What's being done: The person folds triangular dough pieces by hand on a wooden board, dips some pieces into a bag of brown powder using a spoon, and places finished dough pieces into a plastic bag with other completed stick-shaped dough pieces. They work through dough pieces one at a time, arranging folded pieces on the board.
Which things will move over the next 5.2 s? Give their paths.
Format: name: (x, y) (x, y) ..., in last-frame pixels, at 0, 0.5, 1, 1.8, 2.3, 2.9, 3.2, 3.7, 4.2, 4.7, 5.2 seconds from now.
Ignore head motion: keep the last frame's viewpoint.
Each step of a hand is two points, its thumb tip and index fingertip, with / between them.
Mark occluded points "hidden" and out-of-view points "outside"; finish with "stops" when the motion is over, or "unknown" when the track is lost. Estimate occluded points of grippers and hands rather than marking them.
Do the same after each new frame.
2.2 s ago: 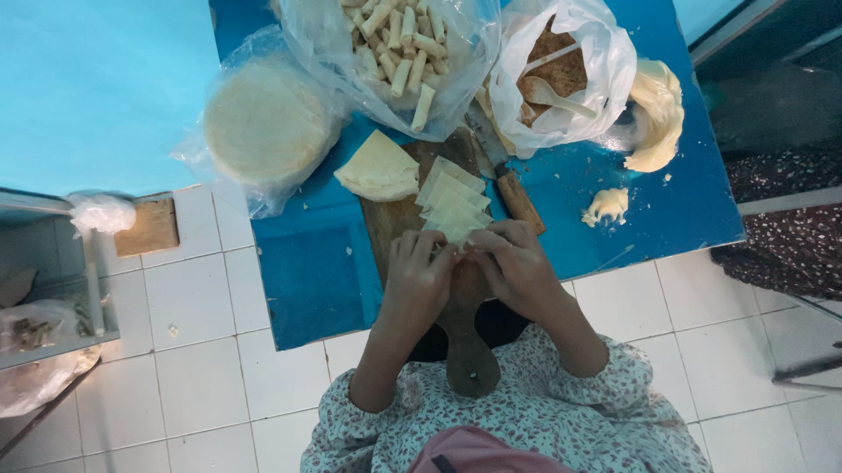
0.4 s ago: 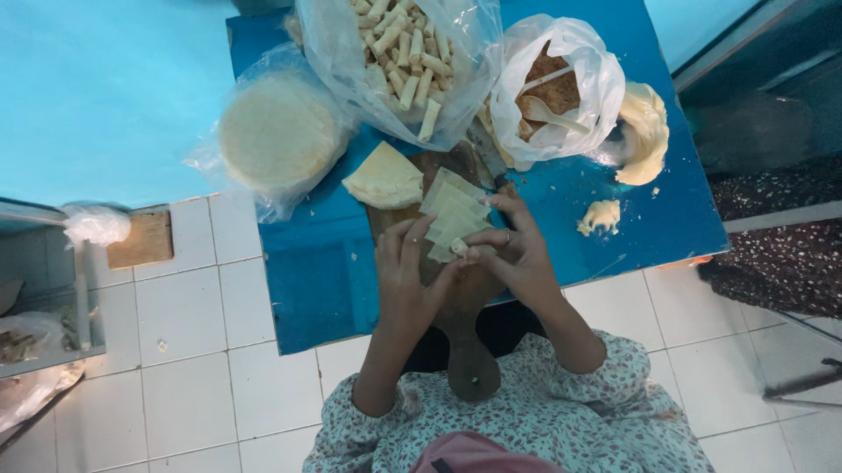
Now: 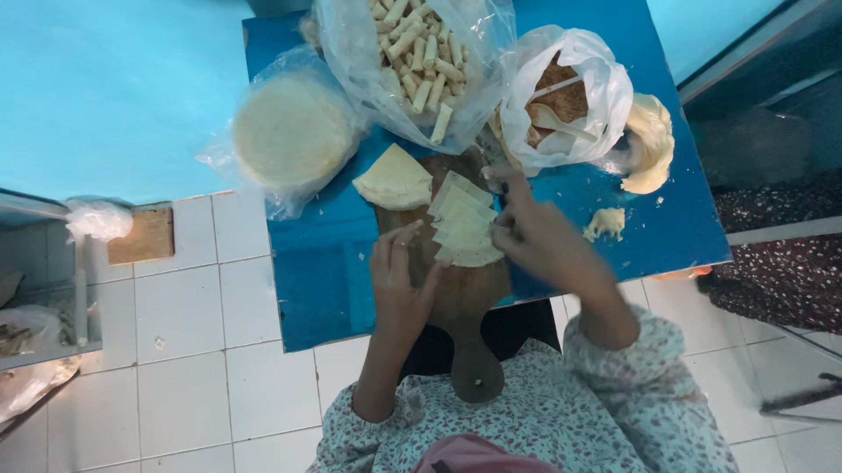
small plastic spoon: (559, 125) (559, 125) (554, 121) (571, 132) (491, 243) (479, 245) (478, 245) (547, 187) (546, 135) stops
left hand: (449, 262)/(420, 224) (450, 259)/(431, 231) (455, 269)/(433, 252) (445, 252)/(431, 236) (443, 252)/(426, 233) (437, 251)/(431, 237) (444, 256)/(433, 238) (455, 258)/(446, 234) (457, 260)/(453, 242) (462, 260)/(456, 244) (460, 265)/(459, 255)
right hand: (493, 231)/(497, 170) (562, 119)/(592, 77) (557, 120)/(569, 86) (591, 132)/(626, 102) (511, 248)/(529, 225) (507, 253)/(518, 244) (508, 255)/(519, 246) (570, 194)/(612, 168) (494, 259)/(521, 222) (477, 264)/(495, 242) (487, 279)/(489, 251)

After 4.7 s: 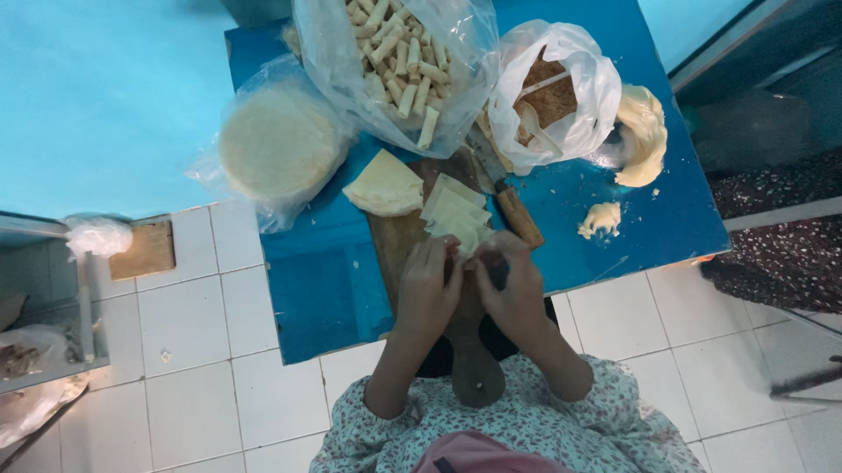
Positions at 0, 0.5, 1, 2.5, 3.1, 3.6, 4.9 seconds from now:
thin triangular dough wrapper: (470, 248) (472, 251) (467, 249) (458, 236) stops
left hand: (460, 261)/(454, 245) (459, 265)/(458, 256) (455, 274)/(457, 258) (449, 256)/(450, 249) (453, 251)/(451, 243) (448, 256)/(445, 246) (445, 246)/(445, 238)
right hand: (476, 263)/(493, 241) (487, 278)/(487, 250) (477, 261)/(484, 240) (473, 247)/(459, 216) (468, 243)/(458, 214) (467, 246)/(456, 215) (470, 248)/(471, 229)

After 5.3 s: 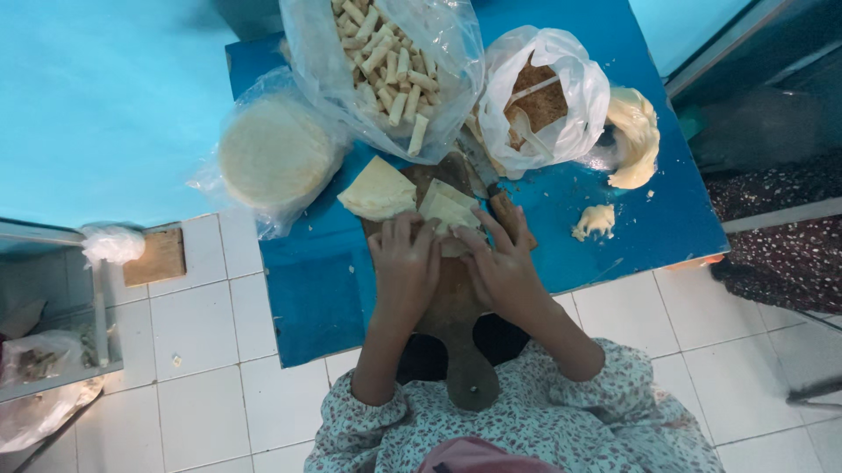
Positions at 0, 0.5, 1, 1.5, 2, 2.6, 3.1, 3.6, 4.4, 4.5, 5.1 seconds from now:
small plastic spoon: (529, 135) (529, 135) (529, 135) (529, 135) (536, 127) (544, 121) (545, 146) (474, 231) (472, 237) (473, 238) (528, 123)
left hand: (438, 243)/(436, 226) (447, 240)/(427, 204) (442, 238)/(413, 207) (443, 239)/(425, 211) (441, 242)/(422, 216) (436, 248)/(424, 241) (433, 244)/(426, 228) (435, 243)/(425, 227) (428, 245)/(426, 226) (428, 245)/(424, 226) (438, 247)/(433, 224)
right hand: (467, 258)/(458, 233) (460, 235)/(475, 195) (465, 200)/(490, 113) (545, 133)/(568, 84) (543, 132)/(568, 84) (560, 113)/(583, 80) (576, 145)/(610, 113) (503, 235)/(521, 215) (503, 252)/(513, 241) (504, 252)/(514, 241) (515, 205)/(549, 168)

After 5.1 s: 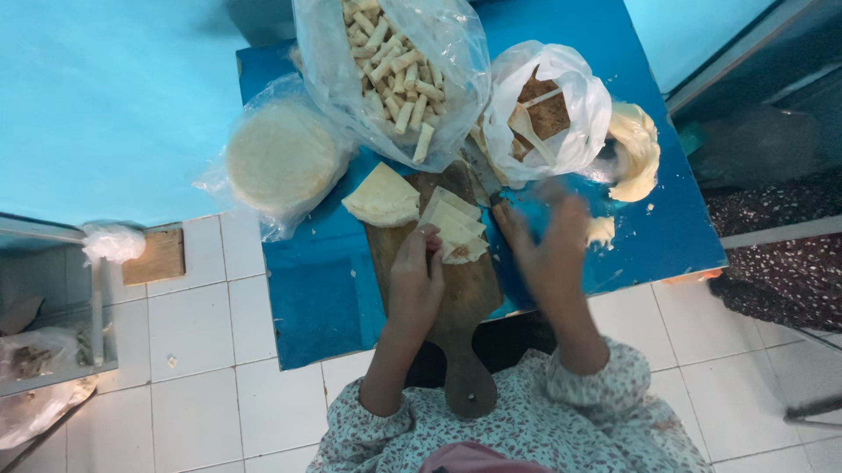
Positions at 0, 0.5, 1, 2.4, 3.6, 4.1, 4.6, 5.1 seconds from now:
thin triangular dough wrapper: (460, 247) (460, 246) (454, 240) (457, 237) stops
left hand: (439, 253)/(435, 231) (444, 254)/(437, 231) (447, 250)/(442, 226) (446, 262)/(448, 250) (442, 247)/(446, 241) (445, 246)/(445, 238) stops
right hand: (516, 214)/(550, 178) (479, 248)/(496, 213) (460, 255)/(472, 231) (465, 251)/(469, 224) (466, 242)/(464, 215) (463, 241)/(453, 207) (463, 237)/(450, 206) (469, 249)/(464, 230)

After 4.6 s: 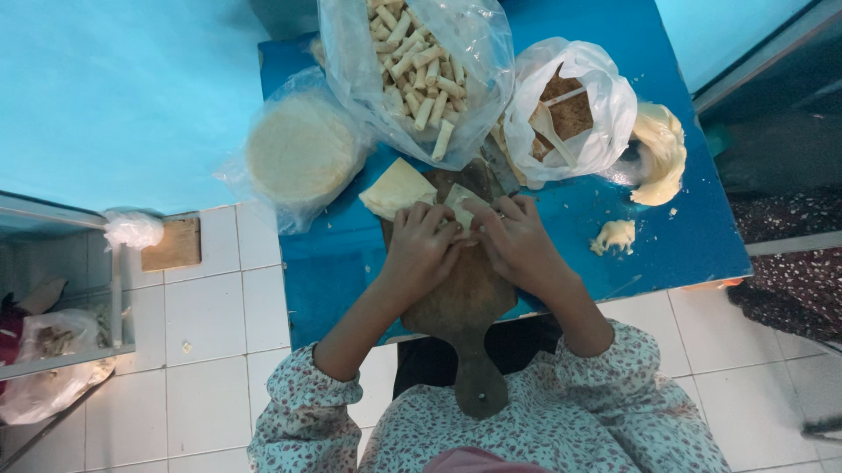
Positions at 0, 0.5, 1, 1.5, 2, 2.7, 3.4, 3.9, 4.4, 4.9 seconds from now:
small plastic spoon: (551, 133) (551, 133) (551, 133) (551, 133) (556, 127) (562, 120) (564, 110) (565, 120) (575, 126) (492, 217)
thin triangular dough wrapper: (466, 227) (468, 231) (461, 226) (467, 223) (465, 148) hidden hidden hidden hidden hidden
left hand: (460, 244)/(457, 229) (457, 237)/(459, 230) (461, 237)/(450, 192) (465, 231)/(442, 184) (464, 229)/(435, 184) (468, 244)/(445, 202) (466, 251)/(447, 207) (447, 241)/(434, 223) (452, 239)/(445, 230) (451, 232)/(444, 216)
right hand: (477, 236)/(465, 204) (482, 248)/(478, 229) (478, 232)/(468, 199) (479, 228)/(500, 186) (490, 174)/(514, 99) (566, 136)/(582, 103) (567, 111)/(595, 87) (578, 109)/(601, 81) (616, 114)/(656, 89) (524, 214)/(546, 194)

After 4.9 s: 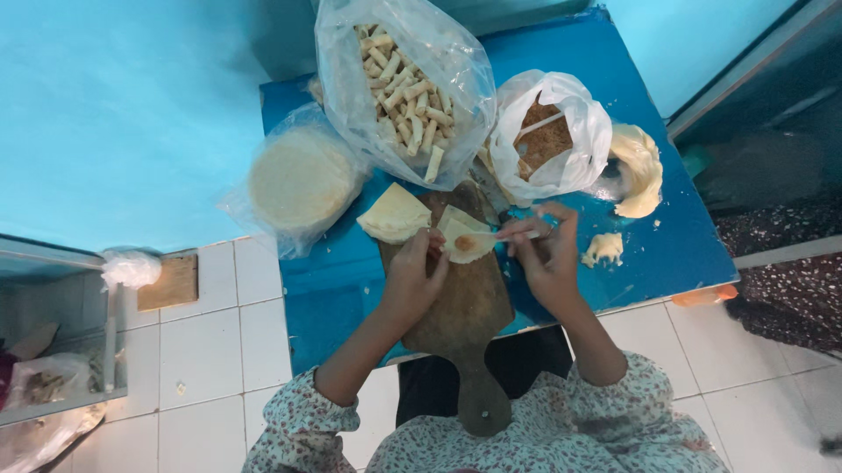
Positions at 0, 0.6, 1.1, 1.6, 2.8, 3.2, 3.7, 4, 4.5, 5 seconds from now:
small plastic spoon: (487, 238) (512, 224) (542, 161) stops
thin triangular dough wrapper: (466, 243) (466, 244) (468, 244) (461, 240) (458, 238) (455, 230) (455, 234) (455, 233) (454, 229) (453, 227)
left hand: (447, 256)/(440, 240) (446, 256)/(443, 242) (450, 265)/(455, 251) (447, 261)/(452, 248) (451, 258)/(456, 233) (448, 252)/(450, 240) (449, 262)/(448, 251) (444, 256)/(446, 245) (441, 253)/(442, 243) (438, 250)/(443, 239)
right hand: (518, 234)/(537, 213) (542, 239)/(557, 229) (530, 215)/(556, 192) (476, 251)/(489, 217) (469, 265)/(469, 234) (467, 251)/(462, 217) (462, 259)/(463, 234) (466, 254)/(464, 232) (461, 252)/(453, 230) (457, 249)/(452, 228)

